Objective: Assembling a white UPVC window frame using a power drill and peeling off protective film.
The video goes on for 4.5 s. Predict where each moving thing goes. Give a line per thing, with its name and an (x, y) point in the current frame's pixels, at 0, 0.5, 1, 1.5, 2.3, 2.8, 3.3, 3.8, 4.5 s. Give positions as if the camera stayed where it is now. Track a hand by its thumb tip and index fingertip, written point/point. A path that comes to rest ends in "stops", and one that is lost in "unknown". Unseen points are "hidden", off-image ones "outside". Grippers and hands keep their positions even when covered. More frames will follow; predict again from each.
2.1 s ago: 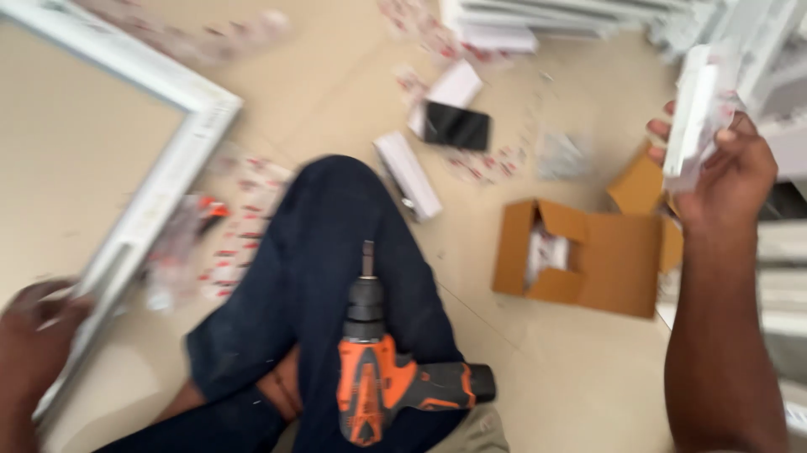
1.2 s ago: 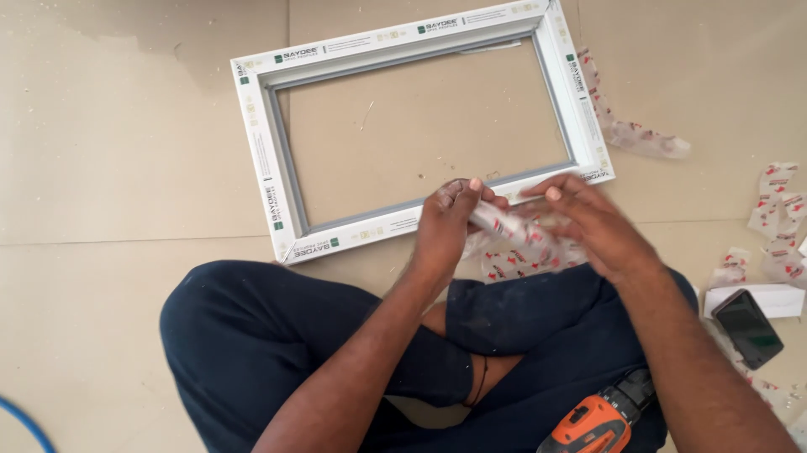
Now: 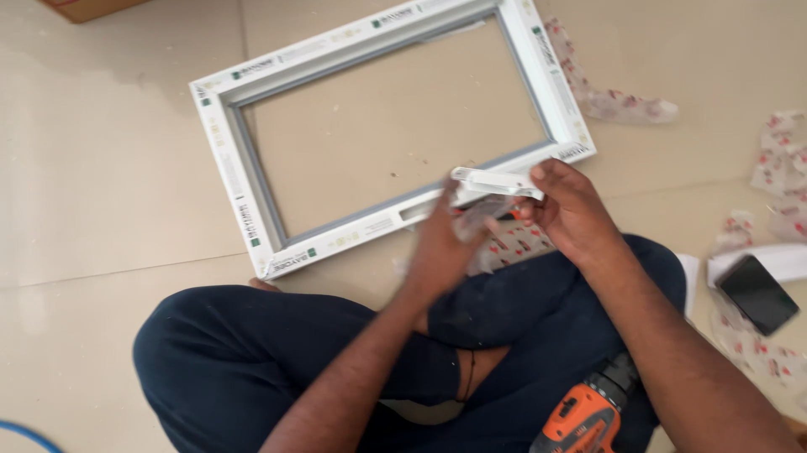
white window latch: (497, 184) (500, 214) (497, 214) (456, 204) (453, 200) (456, 208) (465, 212) (453, 212) (450, 213)
left hand: (493, 223)/(451, 179) (478, 218)/(477, 219) (480, 215)/(471, 223) (442, 210)/(438, 199) (443, 213)/(442, 205) (442, 218)/(440, 210) (453, 227)/(455, 209) (441, 224)/(431, 217) (441, 226)/(436, 216)
right hand: (541, 171)/(536, 180) (517, 194)/(519, 203) (523, 183)/(517, 195) (536, 194)/(539, 162) (526, 190)/(522, 165) (654, 271)/(659, 247) (722, 397)/(735, 412) outside outside

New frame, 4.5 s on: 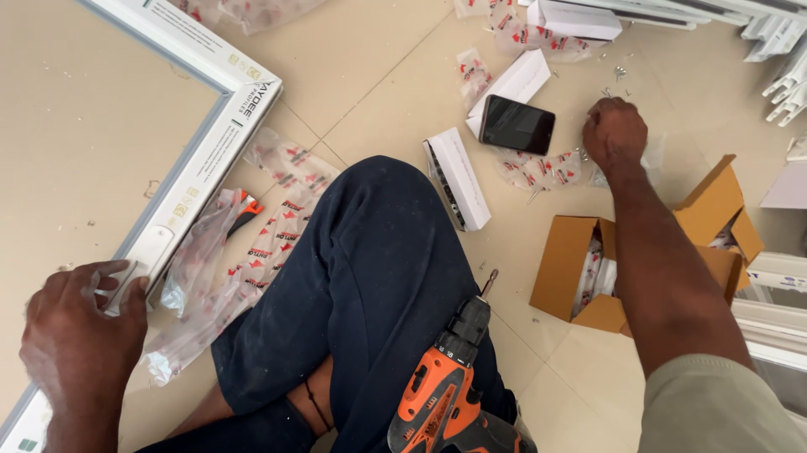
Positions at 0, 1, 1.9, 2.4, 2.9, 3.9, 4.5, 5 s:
orange and black cordless drill: (444, 396) (444, 396) (444, 396) (444, 396) (444, 396) (254, 398) (218, 375) (139, 278)
white window latch: (139, 267) (133, 276) (128, 269) (129, 270) (129, 266) (99, 263) (98, 266) (111, 262)
small metal screw: hidden (402, 84) (504, 265) (502, 270) (505, 259) (127, 142) (124, 193) (133, 197)
left hand: (139, 290)/(120, 286) (134, 300)/(109, 287) (135, 294)/(103, 265) (134, 294)/(107, 264) (141, 292)/(114, 277) (104, 285)/(77, 274) (105, 289)/(85, 282) (102, 295)/(96, 273)
right hand: (592, 121)/(593, 120) (399, 94)/(400, 85) (511, 267)/(499, 225) (508, 274)/(492, 231) (496, 414)/(492, 363) (282, 385)/(249, 302) (255, 369)/(230, 296) (211, 286)/(191, 249)

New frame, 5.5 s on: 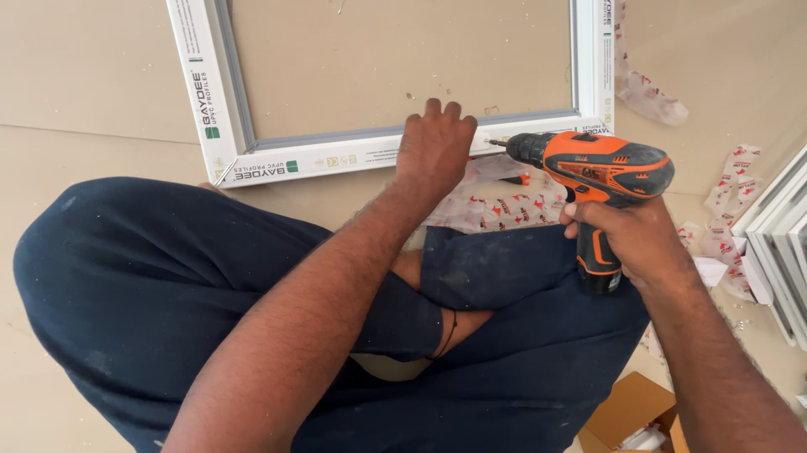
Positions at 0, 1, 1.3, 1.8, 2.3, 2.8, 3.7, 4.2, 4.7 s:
orange and black cordless drill: (599, 174) (593, 165) (583, 136) (576, 133) (571, 137) (568, 138) (565, 131) (590, 135) (608, 355)
white window latch: (477, 143) (478, 142) (477, 143) (475, 141) (473, 145) (472, 146) (464, 146) (449, 138) (461, 159)
left hand: (451, 151)/(459, 136) (451, 154)/(456, 141) (451, 151)/(457, 140) (446, 152)/(451, 141) (446, 154)/(455, 143) (444, 155)/(454, 143) (455, 151)/(463, 141) (463, 148)/(465, 127) (493, 166)/(489, 164)
right hand: (577, 208)/(571, 177) (578, 203)/(569, 177) (583, 176)/(573, 158) (582, 177)/(578, 167) (579, 179)/(577, 169) (573, 177)/(571, 163) (591, 165)/(590, 143) (612, 157)/(616, 146) (573, 398)/(608, 371)

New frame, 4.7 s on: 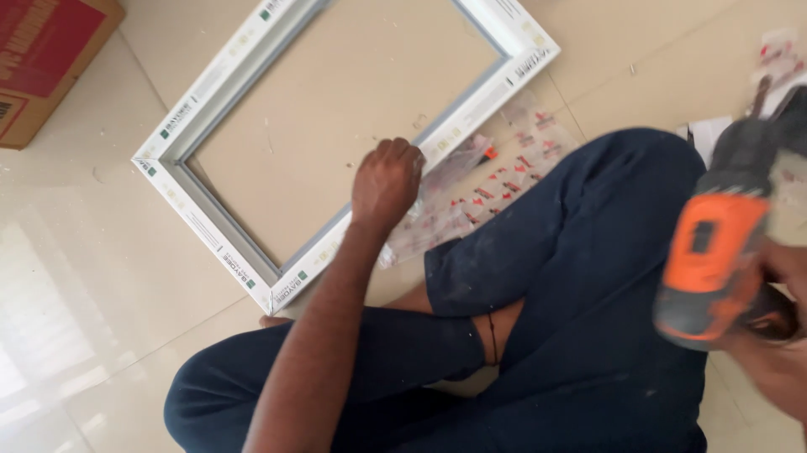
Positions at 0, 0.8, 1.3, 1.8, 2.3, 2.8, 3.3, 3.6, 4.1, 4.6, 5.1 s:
orange and black cordless drill: (716, 252) (671, 278) (676, 252) (676, 252) (676, 252) (676, 252) (676, 252) (642, 231) (504, 267) (364, 247) (353, 239)
white window latch: (426, 156) (407, 164) (395, 169) stops
small metal screw: hidden hidden (671, 67) (672, 41) (712, 88) (714, 87) (701, 75) (694, 68) (353, 114) (336, 241) (330, 241)
left hand: (420, 166)/(416, 168) (437, 154)/(418, 147) (426, 137)/(415, 151) (391, 212)/(369, 195) (395, 209)/(373, 196) (396, 208)/(374, 196) (388, 200)/(370, 181) (361, 202)/(348, 183) (245, 203)/(235, 175) (402, 232)/(402, 192) (367, 219)/(363, 184)
right hand: (703, 320)/(733, 269) (698, 321)/(712, 253) (676, 73)/(680, 58) (672, 48)/(675, 44) (729, 80)/(721, 68) (727, 79)/(730, 64) (745, 222)/(738, 174) (665, 286)/(684, 201) (517, 307)/(500, 240) (443, 230)/(432, 195) (434, 217)/(426, 194)

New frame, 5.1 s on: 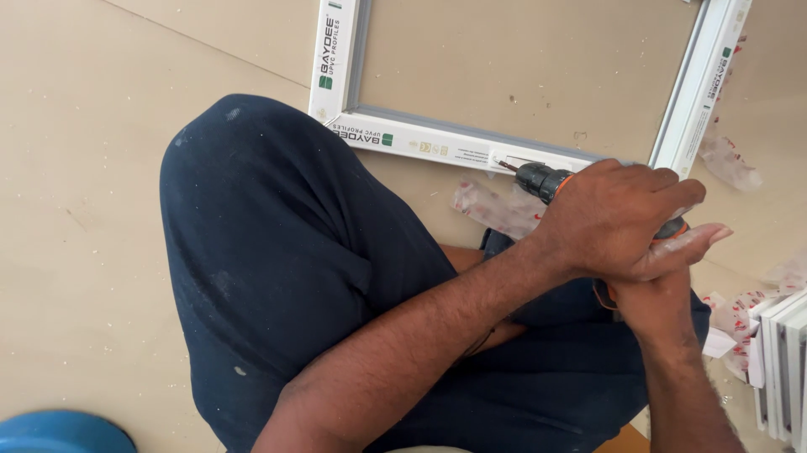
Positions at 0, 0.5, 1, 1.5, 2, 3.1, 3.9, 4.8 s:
orange and black cordless drill: (593, 208) (594, 205) (596, 183) (592, 174) (594, 173) (593, 171) (593, 168) (586, 167)
small metal screw: (497, 161) (499, 164) (510, 168) (507, 157) (509, 158) (510, 156) (509, 154) (507, 148)
left hand: (718, 241)/(693, 201) (718, 229)/(691, 187) (705, 172)/(691, 160) (702, 175)/(696, 153) (700, 170)/(696, 151) (697, 167)/(696, 145) (691, 168)/(688, 144) (677, 175)/(673, 152)
right hand: (601, 249)/(614, 230) (608, 244)/(623, 228) (665, 194)/(661, 192) (647, 197)/(640, 178) (651, 193)/(643, 177) (652, 188)/(648, 178) (659, 186)/(654, 175) (643, 189)/(649, 160)

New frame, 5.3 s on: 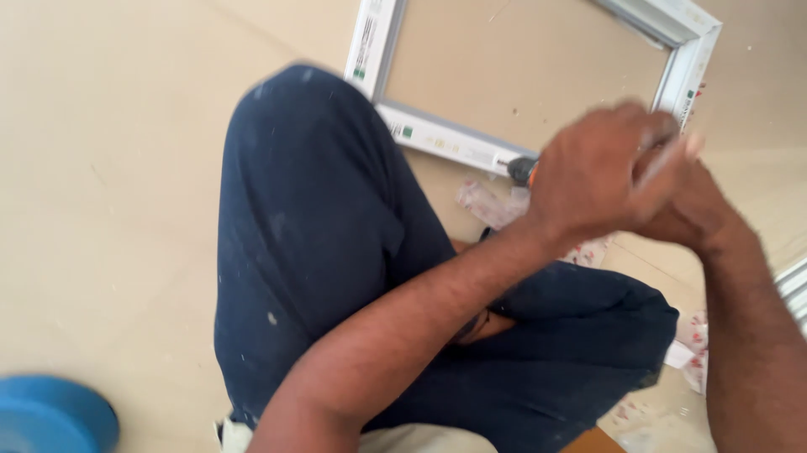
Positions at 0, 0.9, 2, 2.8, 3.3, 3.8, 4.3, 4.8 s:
white UPVC window frame: (523, 69) (523, 69) (523, 69) (535, 99) (509, 70) (551, 15) (609, 43) outside
orange and black cordless drill: (567, 179) (765, 243) outside stops
small metal screw: (510, 166) (536, 174) hidden hidden hidden hidden hidden hidden
left hand: (682, 152)/(665, 128) (548, 165)/(531, 153) outside outside (626, 220)/(588, 163) (669, 105)/(673, 75) (766, 85)/(796, 88) (659, 320)/(672, 325)
right hand: (605, 209)/(611, 178) (728, 261)/(760, 249) (551, 211)/(558, 178) (636, 199)/(611, 181) (733, 218)/(714, 184) (794, 224)/outside outside (778, 364)/(762, 337)

